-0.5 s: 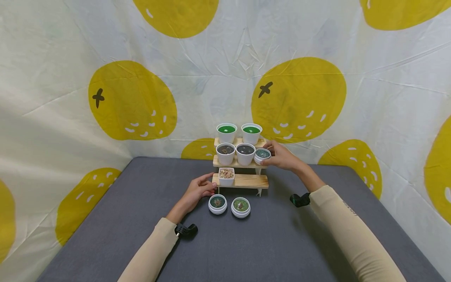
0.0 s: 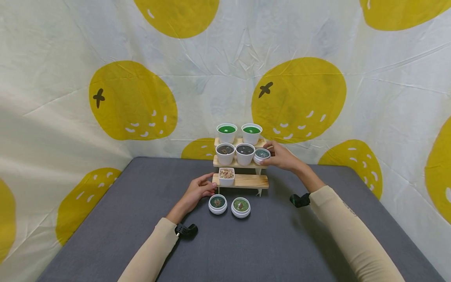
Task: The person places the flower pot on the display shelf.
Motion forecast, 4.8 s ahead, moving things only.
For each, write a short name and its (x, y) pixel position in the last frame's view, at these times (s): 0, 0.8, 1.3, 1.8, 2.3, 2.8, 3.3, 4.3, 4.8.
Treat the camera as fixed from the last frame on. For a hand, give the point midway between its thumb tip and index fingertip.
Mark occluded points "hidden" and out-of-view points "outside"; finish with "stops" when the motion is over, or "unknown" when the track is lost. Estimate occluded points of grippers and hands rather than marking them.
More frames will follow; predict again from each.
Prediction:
right hand: (267, 155) (271, 155) (278, 164) (265, 183) (248, 199) (244, 204) (239, 209) (241, 209) (243, 204)

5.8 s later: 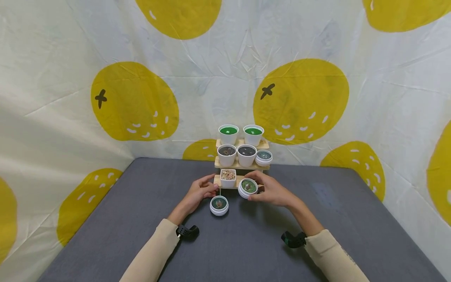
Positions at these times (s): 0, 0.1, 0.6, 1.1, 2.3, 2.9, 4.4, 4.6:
small round white pot with light green top: (248, 188) (248, 187) (249, 183) (248, 177) (247, 178) stops
right hand: (250, 189) (250, 188) (252, 184) (251, 177) (250, 178) stops

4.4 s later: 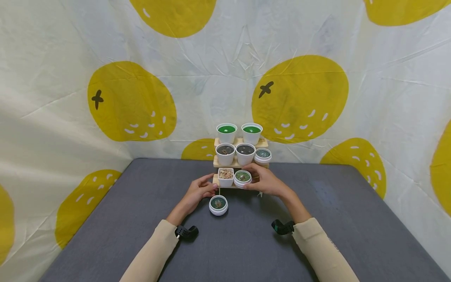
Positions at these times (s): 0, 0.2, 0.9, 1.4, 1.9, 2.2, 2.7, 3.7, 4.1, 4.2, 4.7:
right hand: (247, 179) (246, 179) (247, 178) (248, 177) (248, 173) (244, 175) (234, 185) (222, 201) (222, 203) (221, 204) (219, 206)

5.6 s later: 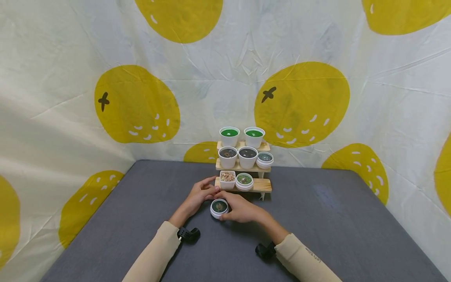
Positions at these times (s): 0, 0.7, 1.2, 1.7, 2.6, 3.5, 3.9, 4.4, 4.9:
small round white pot with dark green top: (219, 208) (220, 209) (223, 208) (224, 206) (229, 202) (237, 196) (242, 193) (250, 187) (259, 182)
right hand: (220, 209) (221, 211) (224, 211) (225, 210) (229, 205) (237, 199) (242, 195) (251, 189) (259, 183)

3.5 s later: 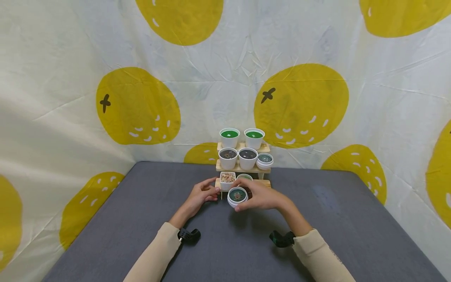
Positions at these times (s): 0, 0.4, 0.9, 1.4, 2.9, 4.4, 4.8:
small round white pot with dark green top: (237, 197) (243, 193) (251, 188) (259, 183) (261, 183) (271, 178) (267, 180)
right hand: (238, 200) (243, 196) (251, 190) (259, 184) (262, 185) (272, 178) (268, 180)

